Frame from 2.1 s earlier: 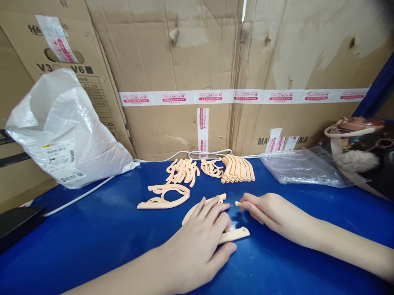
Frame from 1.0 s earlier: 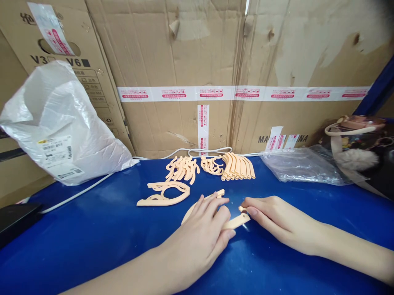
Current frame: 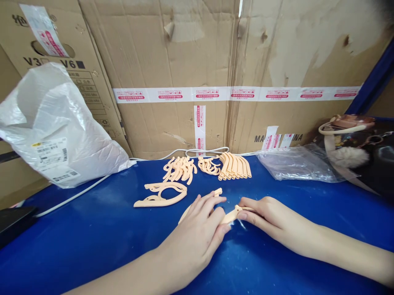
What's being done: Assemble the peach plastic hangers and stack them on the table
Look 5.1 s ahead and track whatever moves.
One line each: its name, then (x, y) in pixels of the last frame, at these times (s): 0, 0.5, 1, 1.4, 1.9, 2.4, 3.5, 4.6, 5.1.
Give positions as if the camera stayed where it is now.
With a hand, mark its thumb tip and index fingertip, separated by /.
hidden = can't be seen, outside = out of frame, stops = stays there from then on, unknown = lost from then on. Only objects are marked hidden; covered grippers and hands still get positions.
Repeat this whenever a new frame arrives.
peach folding hanger: (220, 213) (222, 214) (221, 214) (222, 216) (220, 231) (218, 230) (210, 225) (223, 221) (216, 210)
small peach hanger end clip: (241, 208) (240, 210) (240, 211) (245, 216) (254, 222) (232, 203) hidden hidden hidden
left hand: (228, 225)/(229, 227) (231, 225)/(229, 234) (229, 225)/(227, 235) (227, 224)/(229, 235) (210, 220)/(219, 229) (214, 211)/(220, 201) (195, 207)/(216, 194) (225, 243)/(221, 191) (212, 229)/(214, 192)
right hand: (236, 210)/(246, 224) (240, 216)/(250, 224) (239, 216)/(252, 225) (241, 219)/(252, 225) (250, 234)/(255, 238) (258, 220)/(234, 225) (256, 235)/(227, 241) (236, 236)/(216, 212) (244, 196)/(231, 184)

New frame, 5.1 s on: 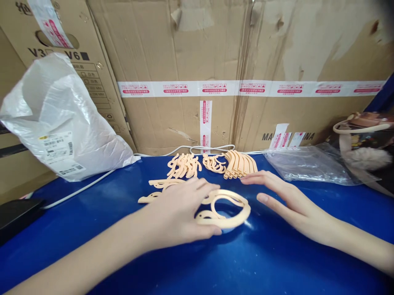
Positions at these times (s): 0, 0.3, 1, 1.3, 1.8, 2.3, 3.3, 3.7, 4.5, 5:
peach folding hanger: (223, 211) (172, 183) (168, 187) (166, 189) stops
long curved peach hanger arm: hidden hidden hidden hidden hidden hidden hidden hidden (271, 180) (226, 232)
long curved peach hanger arm: hidden hidden hidden hidden hidden hidden hidden hidden (275, 177) (225, 224)
left hand: (220, 232)/(221, 191) (167, 192)/(174, 169) (162, 198)/(170, 170) (142, 197)/(153, 171) (141, 196)/(156, 176) (144, 198)/(158, 180) (137, 200)/(157, 171) (145, 185)/(161, 154) (160, 211)/(171, 221) (225, 235)/(220, 221)
right hand: (256, 197)/(241, 184) (247, 209)/(235, 199) (242, 211)/(232, 203) (202, 201)/(197, 188) (190, 196)/(188, 187) (191, 194)/(187, 188) (207, 163)/(208, 161) (251, 159)/(256, 160) (267, 172)/(267, 169) (237, 228)/(242, 227)

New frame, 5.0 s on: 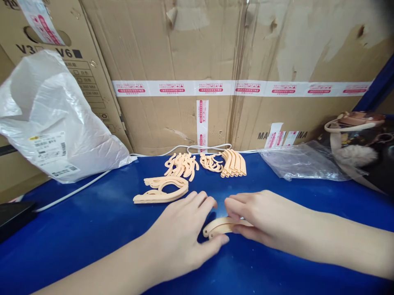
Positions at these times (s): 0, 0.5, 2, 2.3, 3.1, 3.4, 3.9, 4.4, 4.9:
long curved peach hanger arm: (224, 229) (230, 229) (230, 228) (230, 228) (230, 228) (230, 228) (231, 228) (233, 229) (242, 234)
long curved peach hanger arm: (223, 221) (225, 219) (239, 225) stops
peach hanger hook: hidden (205, 162) (247, 196) (247, 196) (245, 196) (248, 201) (249, 202) (257, 186) (243, 178)
small peach hanger end clip: hidden hidden (166, 168) (161, 161) (215, 198) (214, 197) (214, 196) (214, 196) hidden
small peach hanger end clip: hidden hidden hidden (166, 153) (225, 190) (223, 189) (218, 191) stops
left hand: (223, 232)/(218, 218) (207, 229)/(205, 222) (173, 160)/(170, 160) (171, 151)/(167, 152) (227, 192)/(224, 191) (223, 189)/(219, 186) (222, 233)/(215, 224) (214, 235)/(217, 237) (226, 221)/(224, 221)
right hand: (234, 224)/(239, 224) (206, 171)/(211, 167) (248, 209)/(262, 211) (249, 210)/(262, 211) (247, 207)/(260, 212) (247, 194)/(255, 202) (247, 192)/(236, 190) (244, 193)/(242, 194) (241, 194)/(240, 191)

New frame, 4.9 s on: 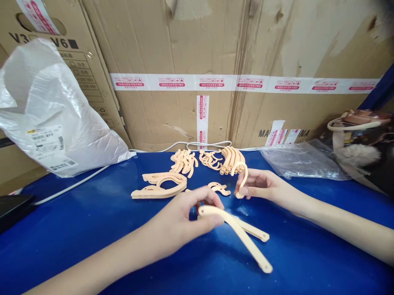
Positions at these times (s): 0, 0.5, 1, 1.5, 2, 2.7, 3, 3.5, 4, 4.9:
long curved peach hanger arm: (239, 231) (206, 205) (206, 202) (211, 201) (215, 205) (217, 206) (218, 206) (211, 209) (180, 226) (176, 235)
long curved peach hanger arm: (245, 226) (245, 226) (245, 226) (245, 226) (245, 226) (245, 226) (245, 226) (245, 226) (215, 226) (224, 204)
peach hanger hook: (242, 175) (230, 174) (232, 177) (230, 176) (230, 179) (233, 179) (233, 179) (233, 180) (201, 168) (208, 175)
left hand: (223, 218)/(221, 218) (215, 215)/(203, 221) (208, 207)/(204, 218) (215, 208)/(217, 211) (217, 211)/(219, 205) (212, 210)/(219, 203) (212, 211)/(220, 203) (216, 213)/(214, 213) (214, 194)/(210, 199) (215, 193)/(223, 200)
right hand: (240, 191)/(238, 188) (226, 184)/(227, 184) (226, 190)/(231, 183) (229, 187)/(223, 162) (228, 192)/(218, 166) (228, 191)/(220, 166) (231, 190)/(221, 165) (229, 193)/(220, 167) (224, 222)/(219, 223) (229, 212)/(214, 201)

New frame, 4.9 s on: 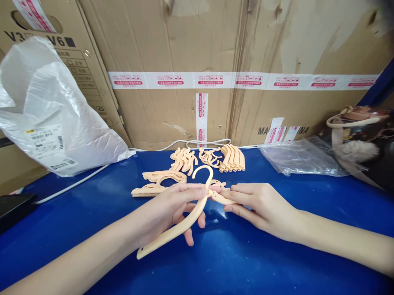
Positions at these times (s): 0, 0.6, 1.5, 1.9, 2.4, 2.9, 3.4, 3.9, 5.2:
long curved peach hanger arm: (175, 231) (179, 229) (181, 231) (146, 229) (205, 215) (238, 237) (240, 219) (230, 225) (219, 205)
long curved peach hanger arm: (223, 200) (222, 205) (221, 208) (236, 203) (225, 184) (225, 187) (234, 196) (237, 192) (234, 175)
peach hanger hook: (206, 172) (205, 170) (208, 174) (216, 187) (217, 188) (222, 198) (239, 205) (235, 199) (231, 183)
small peach hanger end clip: hidden hidden hidden (199, 195) (199, 195) (199, 195) hidden hidden (207, 199)
left hand: (213, 189)/(222, 196) (215, 192)/(222, 195) (216, 199)/(214, 212) (215, 206)/(206, 229) (216, 214)/(209, 224) (233, 247)/(231, 231) (225, 225)/(224, 212) (219, 181)/(214, 187) (205, 198)/(199, 218)
right hand: (228, 208)/(213, 198) (225, 213)/(216, 208) (225, 218)/(218, 219) (231, 213)/(234, 210) (231, 196)/(225, 189) (240, 202)/(235, 203) (247, 193)/(248, 199) (241, 226)/(243, 233) (226, 210)/(219, 206)

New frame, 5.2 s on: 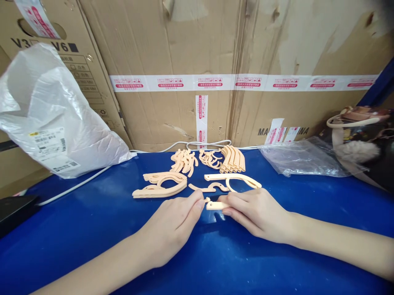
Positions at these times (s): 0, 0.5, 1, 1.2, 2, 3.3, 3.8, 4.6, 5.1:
long curved peach hanger arm: (219, 206) (218, 209) (218, 211) (218, 211) (221, 211) (215, 224) (215, 228) (218, 226) (220, 220)
long curved peach hanger arm: (233, 176) (233, 177) (231, 180) (231, 180) (231, 180) (227, 173) (226, 176) (227, 179) (221, 184)
peach hanger hook: (230, 184) (230, 185) (228, 188) (228, 188) (228, 187) (221, 180) (220, 181) (219, 182) (214, 191)
small peach hanger end clip: (207, 200) (203, 209) (204, 213) (202, 213) (199, 214) (204, 194) (208, 203) (216, 213) hidden
left hand: (205, 199)/(199, 219) (212, 211)/(197, 216) (209, 213)/(198, 214) (209, 212)/(198, 216) (206, 214)/(200, 221) (189, 207)/(206, 209) (181, 215)/(215, 212) (207, 229)/(216, 220) (208, 223)/(219, 222)
right hand: (226, 211)/(219, 207) (225, 215)/(221, 210) (225, 216)/(219, 213) (225, 216)/(220, 214) (226, 219)/(218, 208) (228, 183)/(226, 188) (228, 186)/(222, 187) (228, 186)/(223, 176) (226, 193)/(220, 186)

